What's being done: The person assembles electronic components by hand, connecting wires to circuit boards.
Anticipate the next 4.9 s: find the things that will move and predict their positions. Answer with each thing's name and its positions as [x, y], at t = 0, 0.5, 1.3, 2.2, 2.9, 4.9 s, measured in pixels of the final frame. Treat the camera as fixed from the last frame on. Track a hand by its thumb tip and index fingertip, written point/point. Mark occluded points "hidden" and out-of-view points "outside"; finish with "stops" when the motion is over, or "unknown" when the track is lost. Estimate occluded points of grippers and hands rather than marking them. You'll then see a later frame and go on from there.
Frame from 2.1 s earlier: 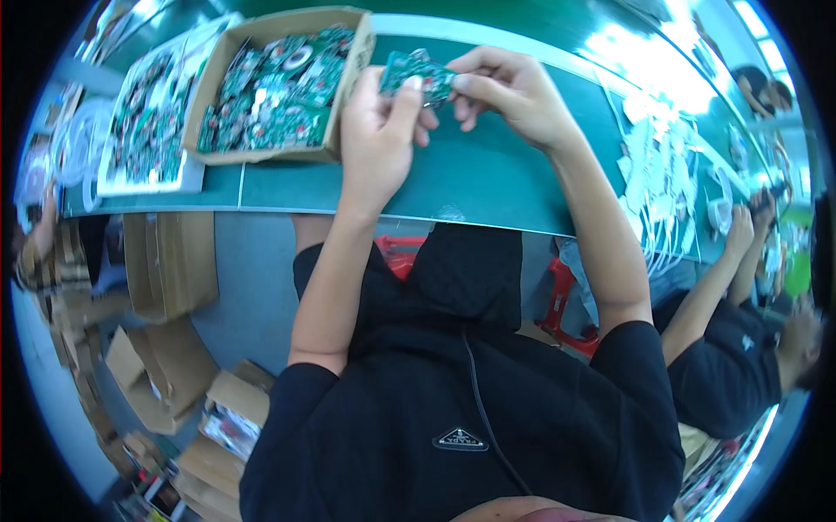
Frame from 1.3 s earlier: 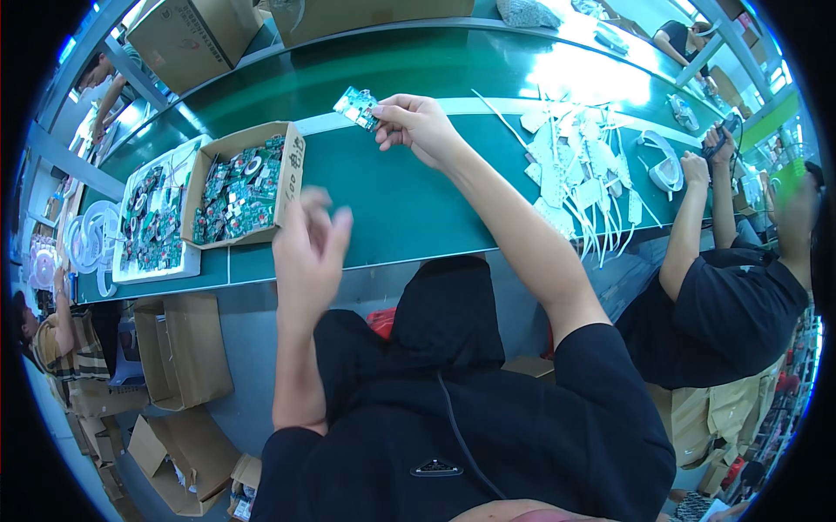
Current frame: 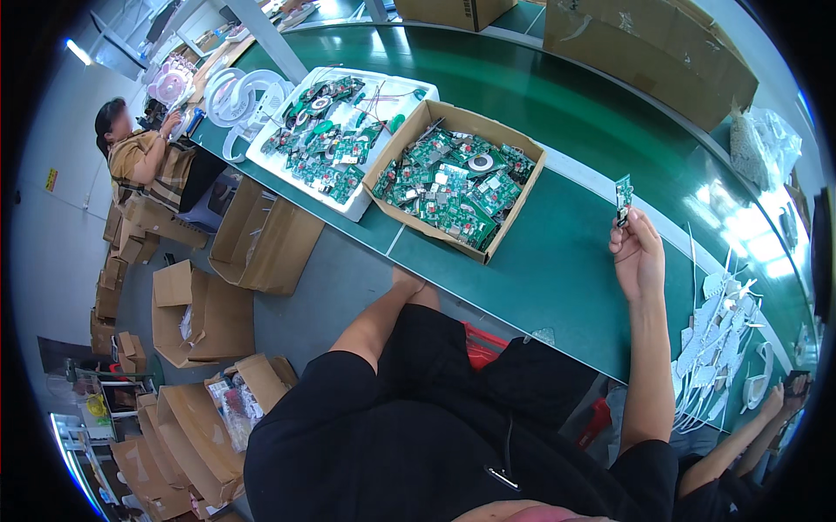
small green circuit board: [623, 200] [624, 199] [627, 200] [630, 199] [595, 209] [600, 190]
right hand: [636, 211]/[624, 209] [632, 213]/[620, 208] [634, 215]/[623, 208] [630, 213]/[618, 200] [615, 216]/[597, 210] [619, 222]/[610, 196]

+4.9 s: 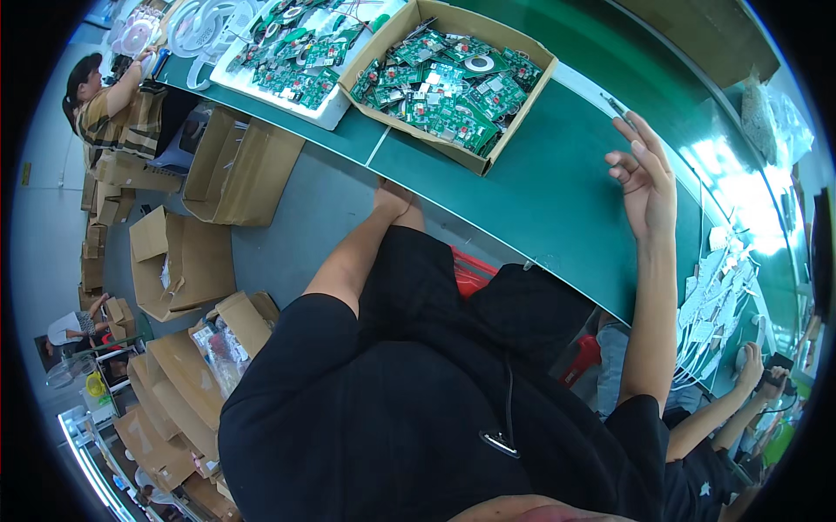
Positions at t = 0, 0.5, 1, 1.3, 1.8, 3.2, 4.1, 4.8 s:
small green circuit board: [617, 108] [617, 114] [620, 113] [612, 118] [603, 119] [612, 120] stops
left hand: [411, 185]/[408, 179] [411, 180]/[390, 168] [410, 177]/[385, 176] [411, 178]/[385, 178] [409, 180]/[383, 183] [407, 179]/[383, 186] [406, 179]/[383, 178] [408, 178]/[383, 178]
right hand: [637, 145]/[626, 117] [636, 145]/[622, 122] [633, 139]/[620, 119] [627, 137]/[616, 120] [620, 139]/[610, 122] [621, 148]/[620, 123] stops

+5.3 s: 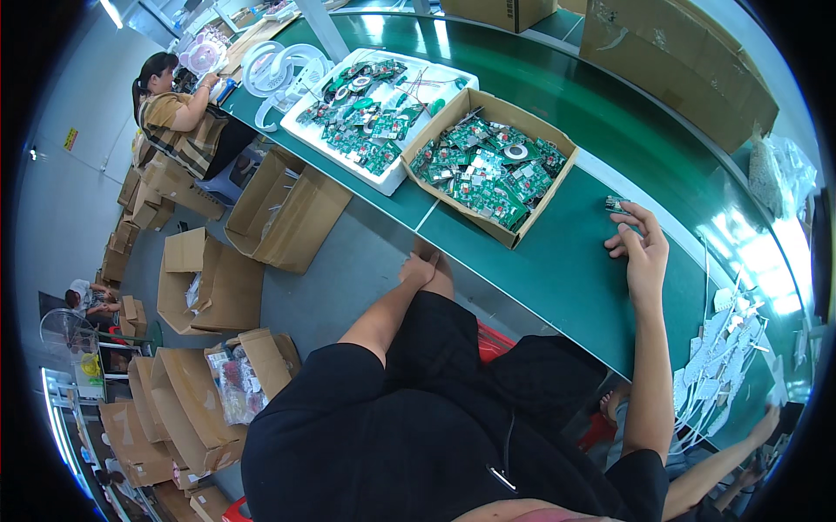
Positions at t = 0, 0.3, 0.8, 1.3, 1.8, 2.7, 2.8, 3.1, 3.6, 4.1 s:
small green circuit board: [616, 204] [614, 203] [611, 206] [613, 208] [609, 209] [620, 208] [616, 210] [616, 210] [633, 200] [623, 205]

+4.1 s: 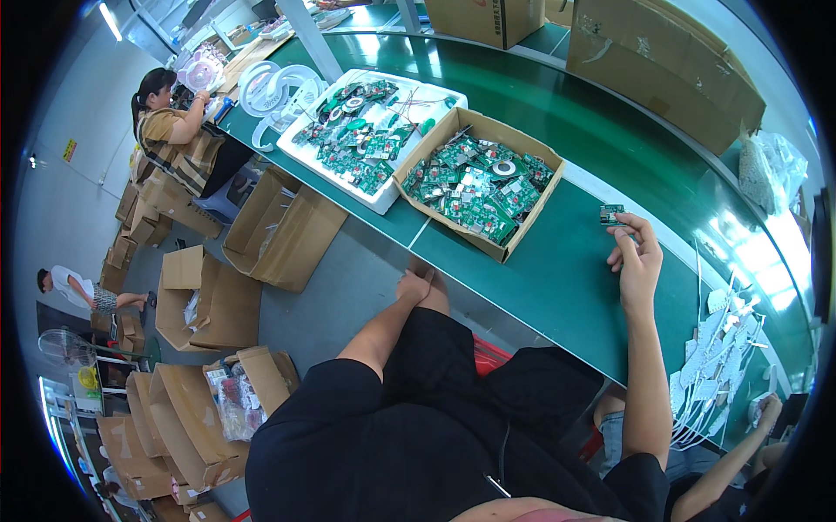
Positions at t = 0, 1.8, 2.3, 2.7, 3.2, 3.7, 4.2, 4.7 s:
small green circuit board: [611, 215] hidden [604, 221] [606, 221] [608, 219] [606, 215] [609, 213] [637, 227]
left hand: [432, 270]/[406, 271] [433, 270]/[407, 271] [432, 270]/[406, 270] [433, 270]/[407, 271] [433, 270]/[406, 271] [438, 287]/[419, 275] [548, 362]/[564, 338] [611, 251]/[628, 216]

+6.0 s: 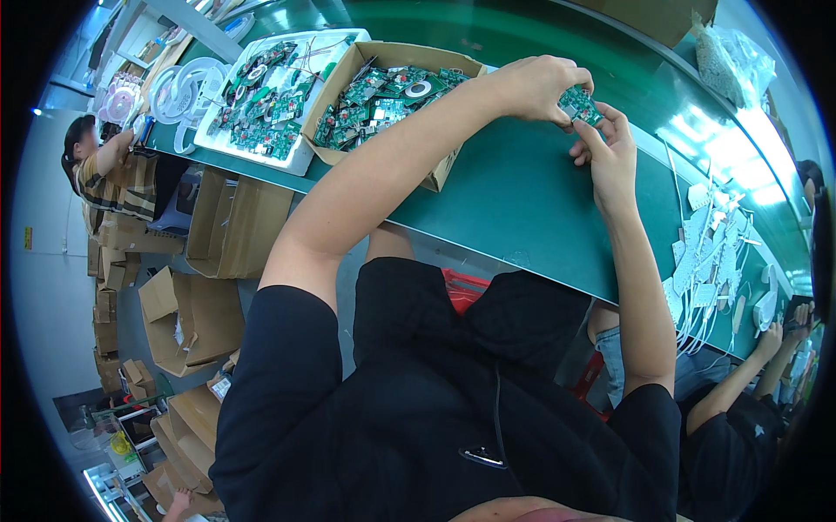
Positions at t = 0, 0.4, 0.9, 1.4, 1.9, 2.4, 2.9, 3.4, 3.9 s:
small green circuit board: [580, 107] [584, 105] [579, 105] [568, 127] [564, 131] [559, 116] [696, 117] [526, 259] [472, 217]
round white housing with blue battery and wires: [235, 26] [235, 26] [235, 26] [280, 10] [295, 15] outside [601, 223] stops
left hand: [568, 121]/[583, 90] [569, 122]/[583, 89] [480, 27]/outside [295, 27]/[281, 6] [307, 21]/[294, 4] outside [599, 221]/[623, 207] [516, 267]/[520, 257] [467, 220]/[473, 212]
right hand: [579, 120]/[590, 106] [579, 118]/[593, 104] [597, 129]/[611, 116] [570, 142]/[588, 119] [566, 147]/[583, 124] [558, 127]/[575, 106] [700, 142]/[706, 125] [547, 278]/[547, 225] [513, 176]/[519, 170]

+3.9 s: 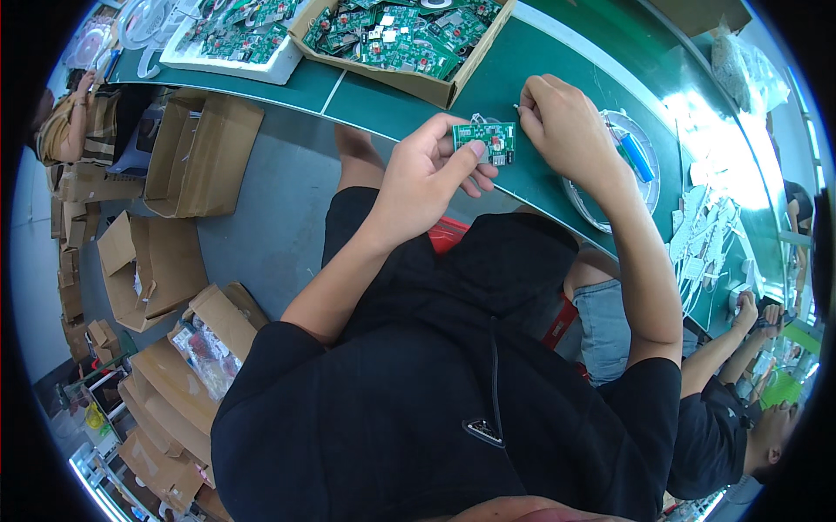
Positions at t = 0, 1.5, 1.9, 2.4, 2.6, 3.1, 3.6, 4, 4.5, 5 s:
small green circuit board: [483, 144] [542, 105] [543, 102] [549, 99] [558, 100] [553, 106] [550, 106] [541, 105] [537, 110] [534, 109]
left hand: [479, 145]/[483, 138] [543, 114]/[529, 97] [543, 107]/[534, 98] [544, 106]/[544, 97] [548, 113]/[554, 98] [545, 119]/[545, 107] [548, 118]/[544, 107] [542, 116]/[532, 98] [530, 117]/[529, 97] [535, 113]/[535, 90]
right hand: [527, 109]/[533, 104] [567, 113]/[559, 111] [566, 110]/[556, 111] [570, 108]/[558, 111] [572, 109]/[560, 113] [571, 115]/[561, 119] [568, 114]/[559, 116] [567, 107]/[566, 91] [558, 114]/[562, 102] [593, 99]/[593, 87]

